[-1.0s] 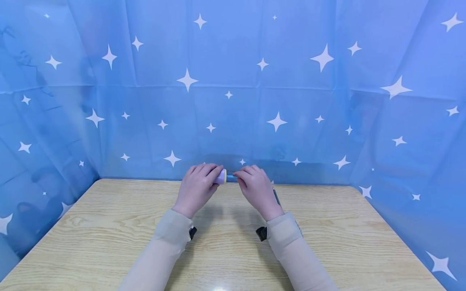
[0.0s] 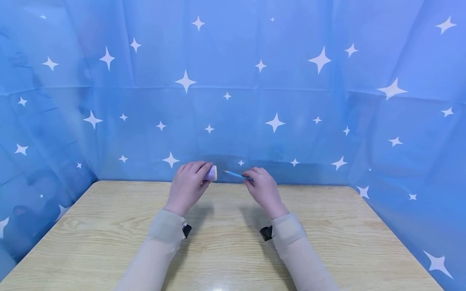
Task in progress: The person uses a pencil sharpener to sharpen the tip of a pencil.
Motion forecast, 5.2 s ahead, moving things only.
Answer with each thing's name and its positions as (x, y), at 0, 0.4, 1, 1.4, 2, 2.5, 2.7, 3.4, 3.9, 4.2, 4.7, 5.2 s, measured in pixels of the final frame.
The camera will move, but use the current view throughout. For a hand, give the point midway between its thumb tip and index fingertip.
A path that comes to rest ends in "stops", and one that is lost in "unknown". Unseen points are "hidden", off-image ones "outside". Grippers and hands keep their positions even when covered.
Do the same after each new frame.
purple pencil sharpener with yellow top: (210, 173) (209, 172) (211, 173) (212, 173) (212, 174) (213, 174) (213, 174) (211, 174) (195, 178) (185, 180) (171, 184) (170, 193)
light blue pencil: (242, 177) (255, 179) (262, 190) (265, 194) (266, 200) stops
left hand: (216, 173) (215, 172) (217, 173) (218, 173) (219, 173) (219, 174) (219, 174) (218, 174) (203, 177) (194, 181) (180, 184) (178, 192)
right hand: (249, 179) (261, 182) (269, 192) (272, 197) (272, 203) (271, 204) (270, 205) (273, 197) (276, 194) stops

